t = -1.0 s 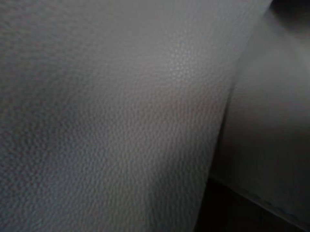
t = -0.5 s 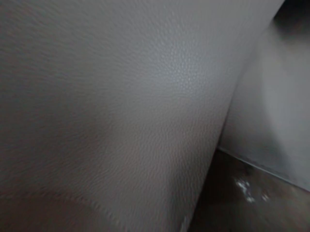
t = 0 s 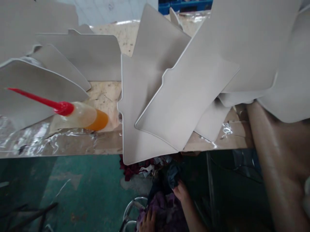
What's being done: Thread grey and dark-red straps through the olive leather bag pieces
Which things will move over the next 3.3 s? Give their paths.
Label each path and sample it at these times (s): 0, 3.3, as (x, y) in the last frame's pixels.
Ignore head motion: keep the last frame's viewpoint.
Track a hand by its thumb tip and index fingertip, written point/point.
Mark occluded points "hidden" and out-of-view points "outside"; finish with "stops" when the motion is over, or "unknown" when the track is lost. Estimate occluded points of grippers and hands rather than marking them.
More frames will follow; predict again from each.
blue-grey cloth rag: (173, 175) (120, 117)
left hand: (159, 229)/(154, 210) outside/(150, 213)
right hand: (173, 176)/(170, 176) (154, 224)/(152, 225)

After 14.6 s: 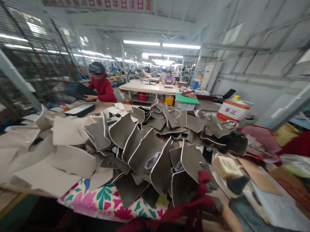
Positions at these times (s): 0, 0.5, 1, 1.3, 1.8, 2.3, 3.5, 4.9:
small scissors: hidden hidden hidden outside outside outside outside (219, 214)

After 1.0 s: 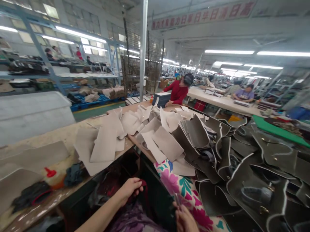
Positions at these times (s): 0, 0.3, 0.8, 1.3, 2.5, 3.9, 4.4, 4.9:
dark-red fabric strap: (143, 192) (129, 188) (112, 194) (110, 203) (86, 210) hidden hidden (224, 181)
small scissors: hidden (132, 198) (114, 201) (117, 204) (111, 196) outside hidden hidden
left hand: (145, 182)/(144, 186) (130, 187)/(133, 187) (113, 194)/(116, 193) (111, 205)/(119, 194) (88, 209)/(95, 199) unknown

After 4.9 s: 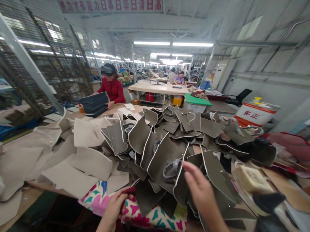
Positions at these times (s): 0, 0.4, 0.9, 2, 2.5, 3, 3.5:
dark-red fabric strap: (127, 191) (121, 195) (119, 195) hidden (154, 195) (159, 201) (162, 201)
olive leather bag piece with grey handles: (167, 166) (168, 164) (175, 167) (155, 185) (152, 183) (148, 186) (148, 188)
left hand: (129, 193)/(132, 188) (119, 195)/(124, 192) (116, 195)/(123, 193) (148, 196)/(146, 200) (142, 202)/(149, 201) (150, 201)/(154, 194) (152, 202)/(156, 194)
right hand: (187, 177)/(184, 166) (170, 176)/(171, 163) (174, 166)/(181, 157) (146, 217)/(142, 191) (161, 200)/(156, 200) (193, 184)/(193, 181) (202, 189)/(197, 184)

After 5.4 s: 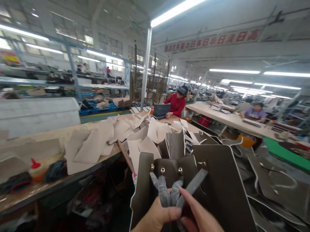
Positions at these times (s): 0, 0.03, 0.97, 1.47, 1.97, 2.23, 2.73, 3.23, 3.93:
dark-red fabric strap: hidden hidden (134, 142) (155, 126) (146, 135) (146, 136) (147, 137) (146, 135) (139, 142)
olive leather bag piece with grey handles: (157, 184) (152, 182) (139, 149) (136, 141) stops
olive leather bag piece with grey handles: (208, 184) (201, 181) (146, 112) stops
olive leather bag piece with grey handles: hidden hidden hidden hidden (174, 135) (183, 147) hidden hidden (154, 123)
right hand: (185, 217)/(179, 191) (179, 214)/(174, 190) (158, 114)/(158, 113) (172, 109)/(173, 108) (172, 124)/(172, 122) (185, 146)/(185, 147) unknown

